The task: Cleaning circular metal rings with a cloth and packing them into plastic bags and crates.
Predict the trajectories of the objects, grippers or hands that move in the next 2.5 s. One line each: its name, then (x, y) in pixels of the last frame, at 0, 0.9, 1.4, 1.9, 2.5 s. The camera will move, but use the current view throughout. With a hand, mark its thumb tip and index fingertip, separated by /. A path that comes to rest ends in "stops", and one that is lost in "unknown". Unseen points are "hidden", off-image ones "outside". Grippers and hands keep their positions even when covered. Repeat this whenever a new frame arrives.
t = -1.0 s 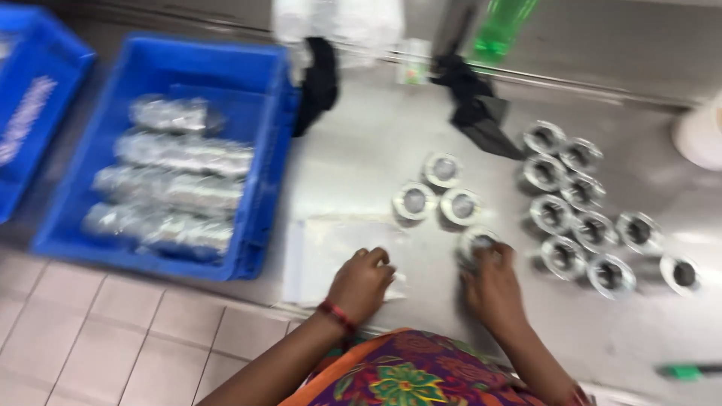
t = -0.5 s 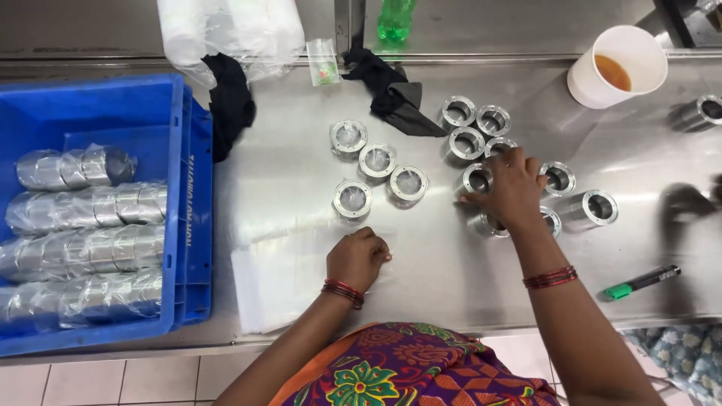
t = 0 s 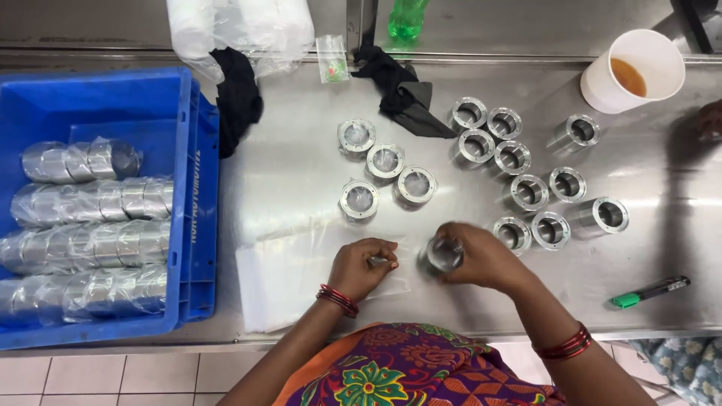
shiny metal ring: (443, 253) (401, 249) (448, 211) (446, 202) (446, 202)
shiny metal ring: (510, 236) (510, 236) (510, 236) (492, 263) hidden
small clear plastic bag: (389, 268) (407, 254) (448, 211) (446, 202) (446, 202)
left hand: (395, 262)/(392, 258) (396, 258)/(393, 241) (370, 267)/(372, 262) (395, 258)/(393, 259) (428, 257)/(424, 255)
right hand: (440, 273)/(443, 228) (407, 263)/(411, 242) (447, 243)/(451, 215) (476, 279)/(493, 243) (424, 288)/(419, 247)

